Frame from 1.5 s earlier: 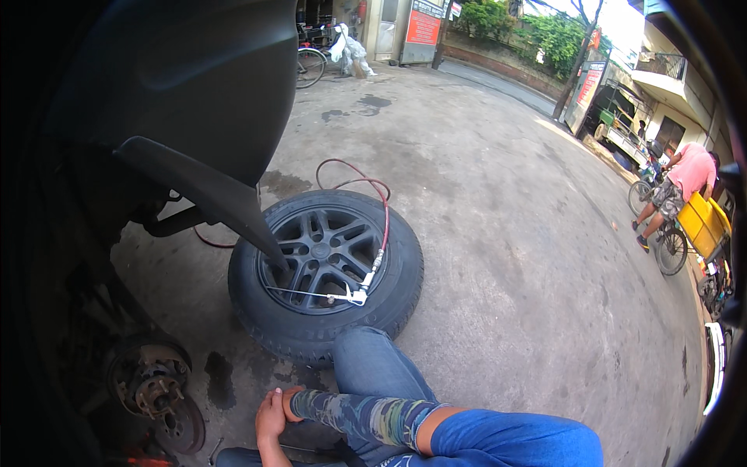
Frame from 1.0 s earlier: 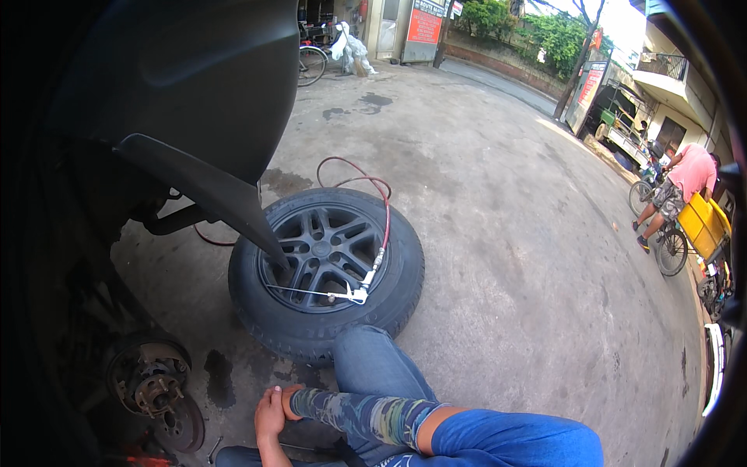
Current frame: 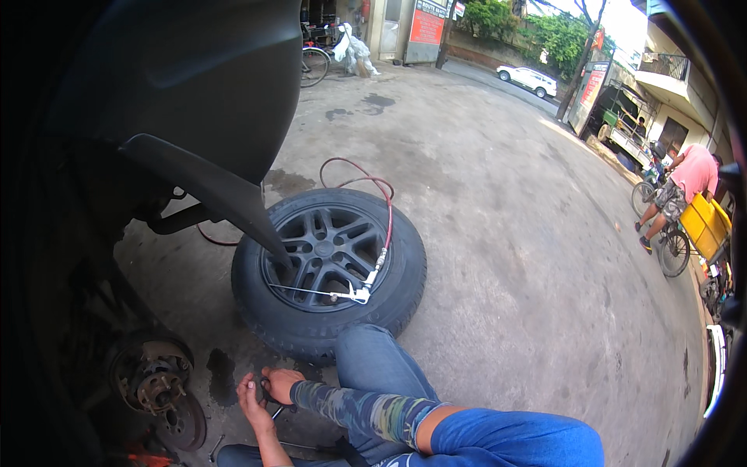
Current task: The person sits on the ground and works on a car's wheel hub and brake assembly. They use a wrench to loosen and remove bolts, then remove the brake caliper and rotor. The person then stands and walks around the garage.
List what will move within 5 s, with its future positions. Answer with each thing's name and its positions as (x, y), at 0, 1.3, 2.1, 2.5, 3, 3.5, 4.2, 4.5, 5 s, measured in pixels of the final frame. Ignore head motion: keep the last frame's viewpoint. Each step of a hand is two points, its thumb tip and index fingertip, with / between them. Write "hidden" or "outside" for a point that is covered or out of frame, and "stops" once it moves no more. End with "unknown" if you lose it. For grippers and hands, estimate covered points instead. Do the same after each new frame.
small dark gray sandpaper piece: (264, 384) (260, 385) (262, 383) (262, 384) (274, 378) stops
left hand: (249, 384)/(252, 375) (245, 390)/(250, 373) (248, 389)/(254, 372) (248, 389)/(254, 372) (280, 384)/(259, 363) (277, 384)/(261, 374) (279, 381)/(266, 374) stops
right hand: (268, 388)/(266, 378) (268, 391)/(263, 376) (268, 390)/(266, 376) (268, 391)/(266, 375) (269, 367)/(266, 367) stops

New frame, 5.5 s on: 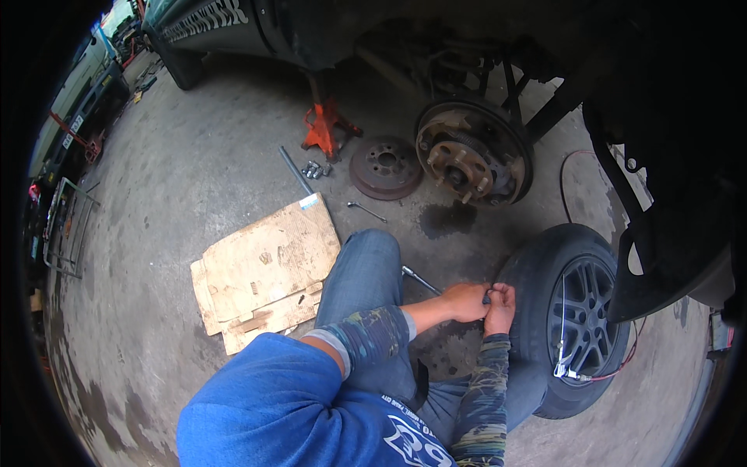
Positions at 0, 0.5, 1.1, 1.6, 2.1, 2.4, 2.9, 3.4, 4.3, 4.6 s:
left hand: (490, 306)/(487, 289) (488, 306)/(484, 292) (486, 308)/(484, 286) (487, 309)/(485, 289) (486, 309)/(488, 289) (485, 310)/(487, 291) (486, 311)/(486, 292) (486, 312)/(486, 294) (481, 313)/(481, 295) (473, 303)/(476, 288)
right hand: (492, 291)/(494, 290) (491, 291)/(495, 297) (490, 290)/(494, 306) (492, 291)/(494, 303) (493, 293)/(489, 285) (492, 293)/(488, 287) (494, 293)/(489, 286) (494, 294)/(490, 286) (486, 296)/(485, 288) (474, 288)/(477, 284)

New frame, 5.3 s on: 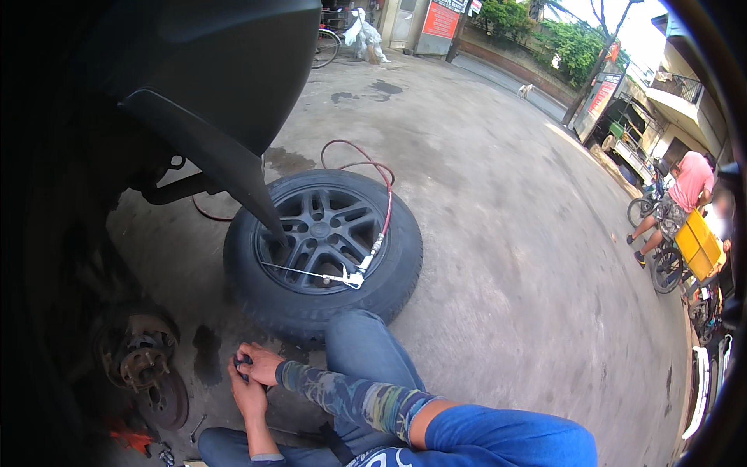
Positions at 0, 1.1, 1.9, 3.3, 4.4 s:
small dark gray sandpaper piece: (243, 365) (250, 354) (227, 356) hidden hidden
left hand: (251, 370)/(235, 357) (253, 365)/(244, 367) (232, 369)/(218, 353) outside (540, 135)/(524, 143)
right hand: (240, 367)/(240, 357) (253, 359)/(245, 344) (260, 339)/(258, 335) (408, 447)/(396, 432) (592, 260)/(587, 273)

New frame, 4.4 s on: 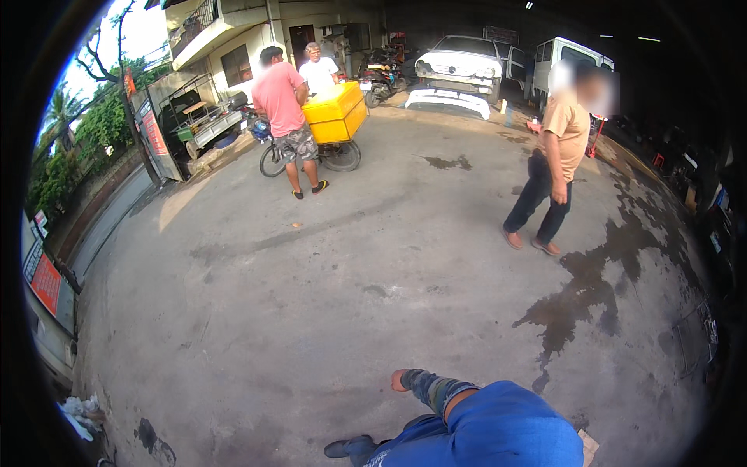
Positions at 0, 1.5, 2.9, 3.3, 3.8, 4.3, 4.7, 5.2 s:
left hand: (319, 453)/(319, 456) outside unknown
right hand: (391, 386)/(398, 385) outside unknown

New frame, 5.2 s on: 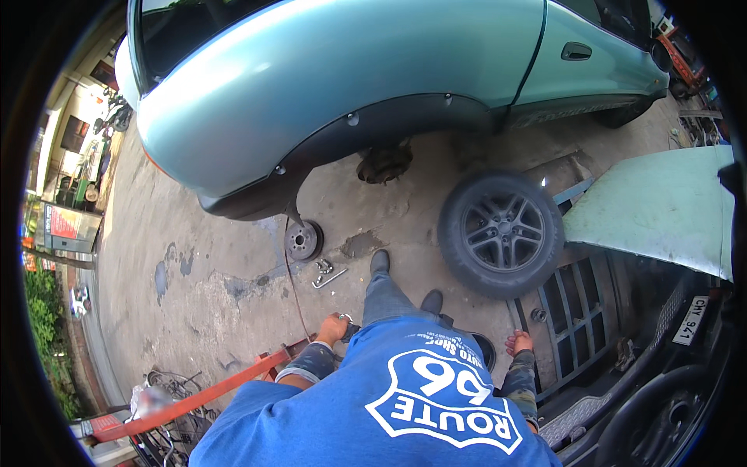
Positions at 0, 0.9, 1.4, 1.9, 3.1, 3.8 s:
green-handled screwdriver: (345, 318) (377, 293) (375, 296) (388, 281) (385, 228) (407, 163)
left hand: (346, 316)/(340, 317) (380, 294)/(372, 292) (378, 296)/(370, 296) (392, 282)/(382, 271) (371, 167)/(363, 153) (368, 153)/(365, 156)
right hand: (515, 329)/(514, 331) (499, 344)/(498, 346) (506, 335)/(505, 335) (459, 293)/(459, 289) (380, 231)/(383, 224) (404, 164)/(410, 155)

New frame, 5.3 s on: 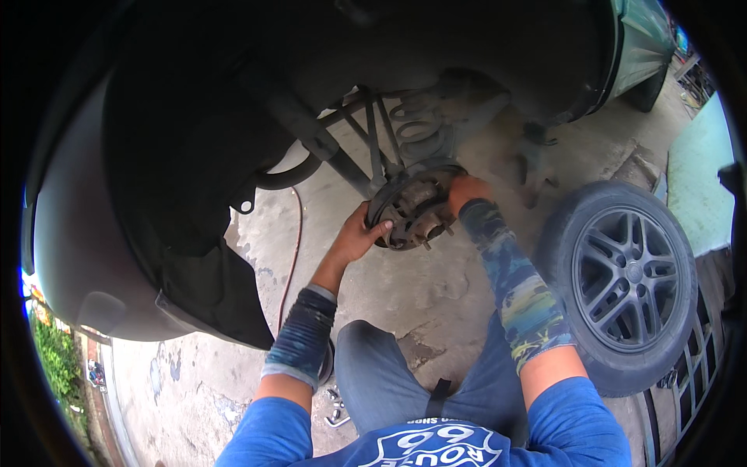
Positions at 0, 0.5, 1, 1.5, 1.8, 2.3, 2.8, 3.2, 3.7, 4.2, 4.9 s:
green-handled screwdriver: hidden hidden hidden hidden hidden (461, 197) (450, 201) (449, 203) (435, 209) stops
left hand: (392, 222)/(382, 206) (393, 222)/(385, 207) (394, 220)/(388, 209) (394, 214)/(379, 190) (429, 169)/(435, 147) (428, 151)/(423, 154) (426, 154)/(418, 160) (427, 172)/(419, 162) (421, 195)/(421, 162) (428, 189)/(421, 161) (427, 186)/(420, 166)
right hand: (456, 190)/(457, 189) (453, 187)/(456, 184) (454, 187)/(455, 186) (454, 189)/(458, 181) (453, 191)/(461, 178) (459, 196)/(465, 183) (433, 200)/(448, 189) (434, 199)/(447, 184) (428, 202)/(435, 189) (431, 205)/(436, 198) (432, 195)/(435, 195)

